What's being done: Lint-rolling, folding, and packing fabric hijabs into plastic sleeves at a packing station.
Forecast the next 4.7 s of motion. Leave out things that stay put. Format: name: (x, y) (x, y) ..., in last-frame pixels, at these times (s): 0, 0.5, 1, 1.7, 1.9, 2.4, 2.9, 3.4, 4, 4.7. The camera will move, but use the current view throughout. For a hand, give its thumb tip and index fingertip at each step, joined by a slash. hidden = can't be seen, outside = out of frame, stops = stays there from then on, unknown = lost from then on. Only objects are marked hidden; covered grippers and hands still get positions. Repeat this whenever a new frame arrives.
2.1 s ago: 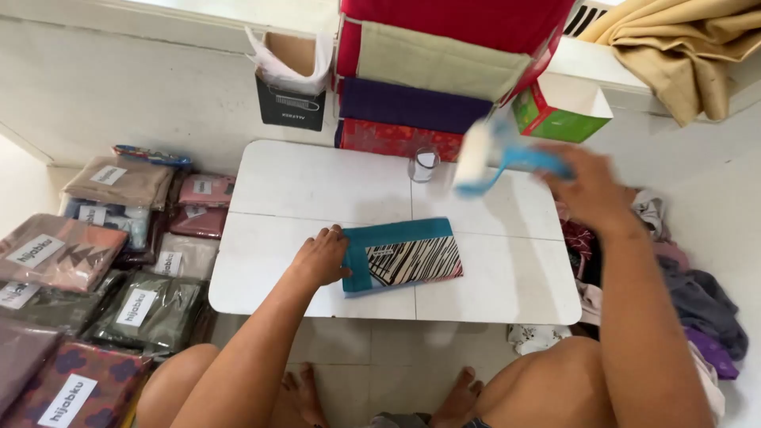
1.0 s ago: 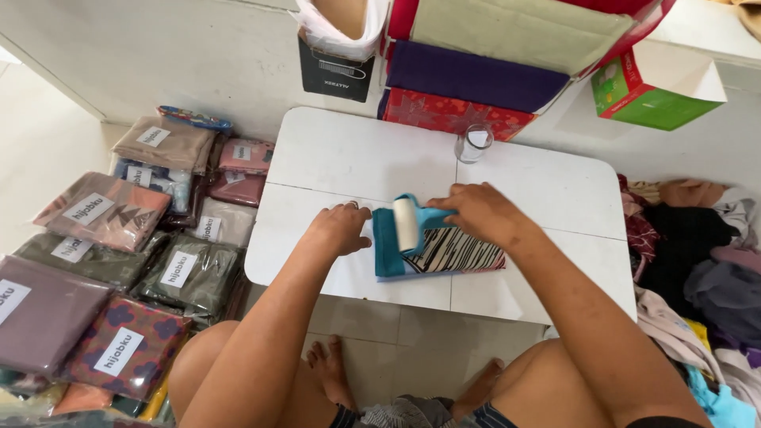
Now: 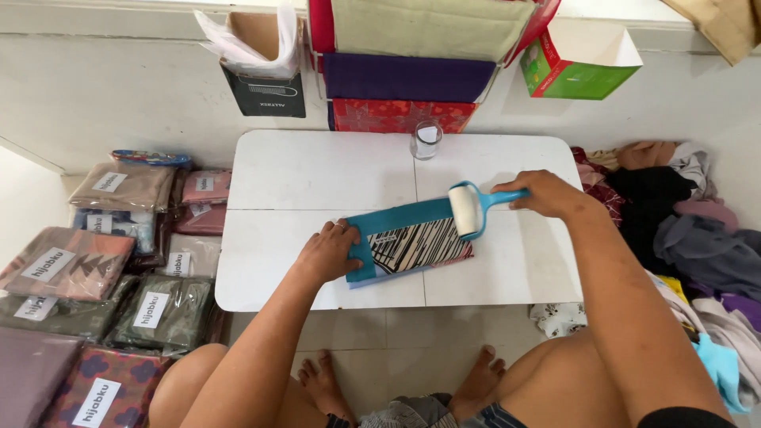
blue-handled lint roller: (482, 203) (441, 243) (386, 256) (472, 240) (454, 219) (445, 203) (457, 233) (452, 218) (459, 249) (420, 253)
left hand: (356, 262)/(354, 243) (349, 251)/(349, 235) (347, 253)/(351, 234) (363, 277)/(356, 241) stops
right hand: (514, 207)/(494, 191) (472, 241)/(451, 229) (419, 258)/(398, 243) (496, 252)/(494, 232) (474, 232)/(471, 213) (464, 216)/(464, 201) (478, 231)/(476, 223) (471, 230)/(471, 218) (483, 258)/(478, 236) (437, 273)/(434, 248)

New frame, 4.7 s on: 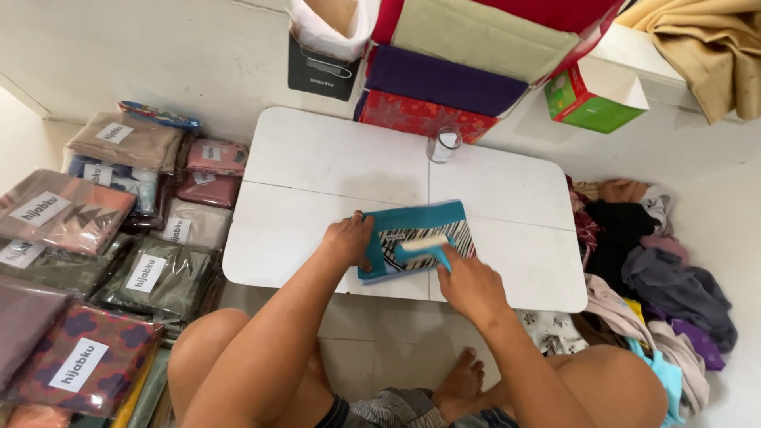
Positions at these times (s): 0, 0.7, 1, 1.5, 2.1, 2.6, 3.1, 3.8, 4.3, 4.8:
blue-handled lint roller: (428, 250) (386, 232) (400, 226) (427, 241) (429, 244) (468, 244) (446, 214) (618, 89) (609, 102) (594, 109)
teal and blue patterned hijab: (414, 235) (418, 249) (417, 242) (409, 237) (409, 241) (410, 243) (412, 243) (410, 250) (407, 250) (399, 252)
left hand: (369, 271)/(363, 233) (357, 234)/(348, 210) (354, 234)/(346, 210) (342, 222)/(346, 211) (368, 251)/(362, 233) (363, 265)/(363, 231) (361, 264)/(363, 231) (371, 252)/(375, 231) (362, 284)/(384, 247) (367, 280)/(375, 252)
right hand: (444, 270)/(441, 247) (417, 224)/(390, 220) (429, 221)/(406, 213) (459, 238)/(434, 229) (465, 244)/(443, 232) (506, 251)/(492, 236) (473, 230)/(471, 217) (656, 131)/(678, 99) (634, 89)/(716, 69) (445, 237)/(455, 237)

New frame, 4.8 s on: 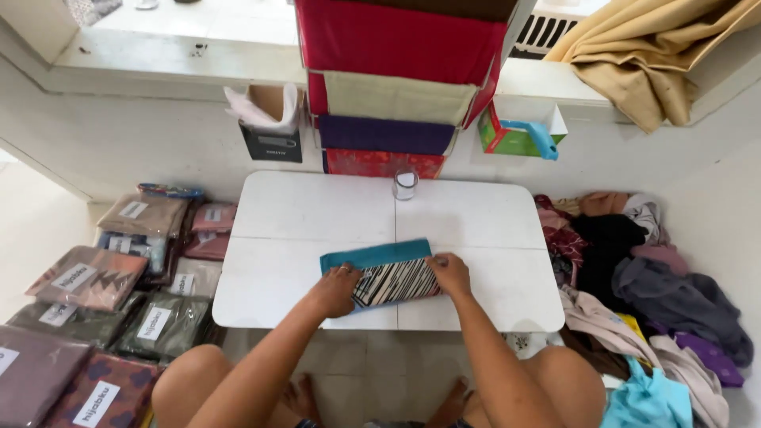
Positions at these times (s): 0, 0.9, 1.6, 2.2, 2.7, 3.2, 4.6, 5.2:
blue-handled lint roller: (530, 132) (530, 132) (530, 132) (530, 132) (529, 123) (431, 251) (416, 266) (378, 264)
teal and blue patterned hijab: (380, 275) (402, 268) (372, 260) (373, 267) (387, 270) (386, 269) (380, 269) (390, 270)
left hand: (349, 303)/(356, 276) (418, 259)/(399, 243) (366, 265)/(347, 249) (372, 281)/(365, 257) (367, 285)/(366, 256) (368, 294)/(360, 254) (362, 291)/(355, 251) (341, 274)/(346, 247)
right hand: (424, 257)/(436, 256) (441, 253)/(446, 255) (375, 262)/(377, 242) (373, 271)/(368, 244) (518, 130)/(567, 100) (454, 272)/(455, 250) (442, 275)/(427, 264) (406, 262)/(384, 259)

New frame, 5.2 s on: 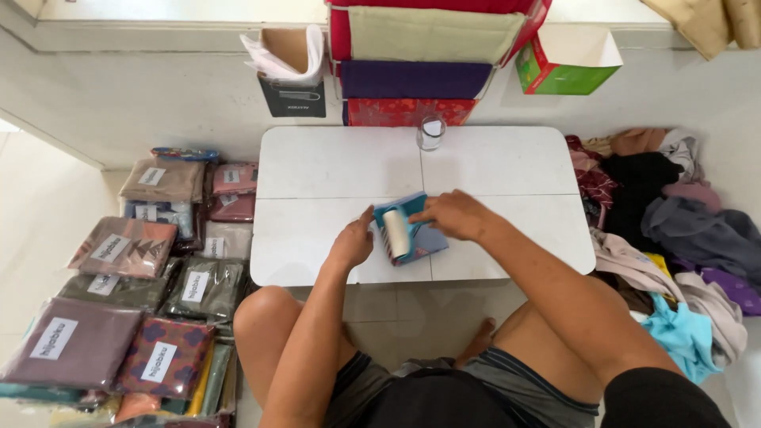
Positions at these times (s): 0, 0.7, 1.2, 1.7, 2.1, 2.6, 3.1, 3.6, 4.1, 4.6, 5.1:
blue-handled lint roller: (405, 228) (398, 224) (614, 46) (588, 65) (588, 65) (588, 65) (588, 65) (588, 65) (516, 99) (412, 206) (431, 232)
left hand: (365, 237)/(368, 209) (369, 234)/(368, 200) (399, 243)/(386, 202) (400, 247)/(392, 216) (398, 249)/(392, 218) (408, 269)/(403, 245) (402, 257)/(394, 223) (397, 262)/(380, 222) (390, 244)/(378, 211) (386, 254)/(375, 211) (386, 252)/(376, 209)
right hand: (433, 224)/(410, 222) (425, 225)/(404, 216) (616, 89)/(630, 61) (515, 101)/(560, 63) (410, 237)/(409, 218) (442, 241)/(425, 238) (415, 257)/(427, 250) (575, 63)/(617, 46) (536, 150)/(547, 117) (434, 222)/(428, 202) (457, 243)/(443, 226)

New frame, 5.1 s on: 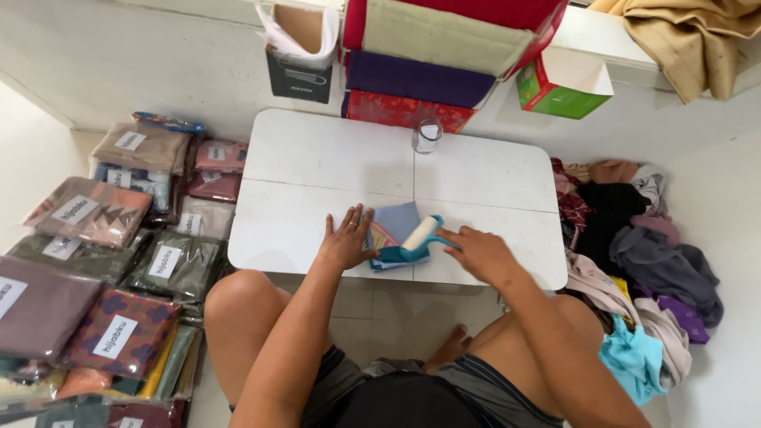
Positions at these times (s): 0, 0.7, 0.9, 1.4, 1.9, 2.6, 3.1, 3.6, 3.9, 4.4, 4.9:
blue-handled lint roller: (427, 237) (397, 234) (389, 241) (379, 240) (377, 227) (570, 98) (577, 96) stops
clear plastic sleeve: hidden hidden hidden hidden hidden hidden hidden hidden (308, 42) (334, 3) (425, 177)
left hand: (376, 253)/(369, 210) (355, 234)/(365, 214) (348, 228)/(362, 208) (343, 229)/(358, 209) (348, 216)/(360, 192) (409, 263)/(404, 229) (410, 258)/(412, 235) (416, 258)/(415, 243) (421, 254)/(419, 238) (421, 256)/(421, 234) (396, 187)/(359, 151)
right hand: (449, 250)/(436, 232) (422, 235)/(402, 229) (413, 240)/(395, 236) (404, 239)/(384, 234) (402, 230)/(381, 219) (577, 107)/(586, 93) (361, 45)/(355, 7) (346, 22)/(346, 22) (331, 27)/(331, 21) outside (481, 138)/(479, 135)

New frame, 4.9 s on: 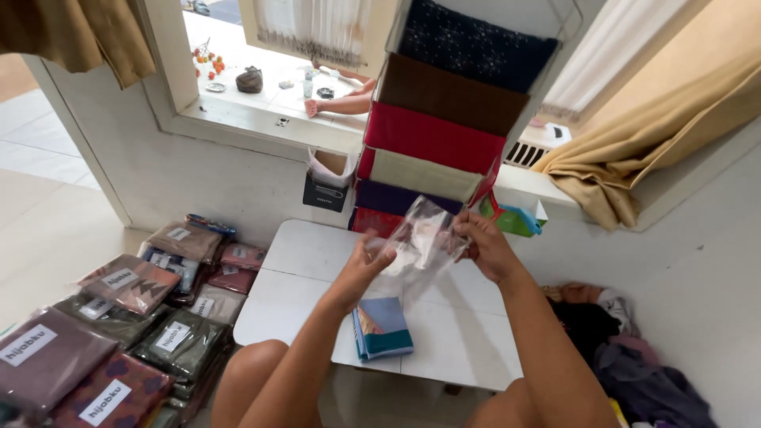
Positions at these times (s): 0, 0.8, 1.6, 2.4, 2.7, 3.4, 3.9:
teal and blue patterned hijab: (382, 327) (382, 327) (379, 331) (486, 313) (511, 308) (466, 355) (440, 305)
clear plastic sleeve: (416, 247) (427, 286) (337, 209) (383, 264) (401, 325) (368, 297) (368, 297)
left hand: (396, 252)/(370, 236) (455, 282)/(460, 234) (321, 215)/(325, 213) (389, 268)/(387, 268) (419, 346)/(421, 336) (479, 326)/(467, 284) (450, 286)/(442, 282)
right hand: (455, 226)/(454, 226) (455, 290)/(457, 282) (392, 327)/(412, 313) (493, 313)/(500, 306) (517, 311)/(521, 300) (479, 345)/(466, 326) (466, 320)/(461, 301)

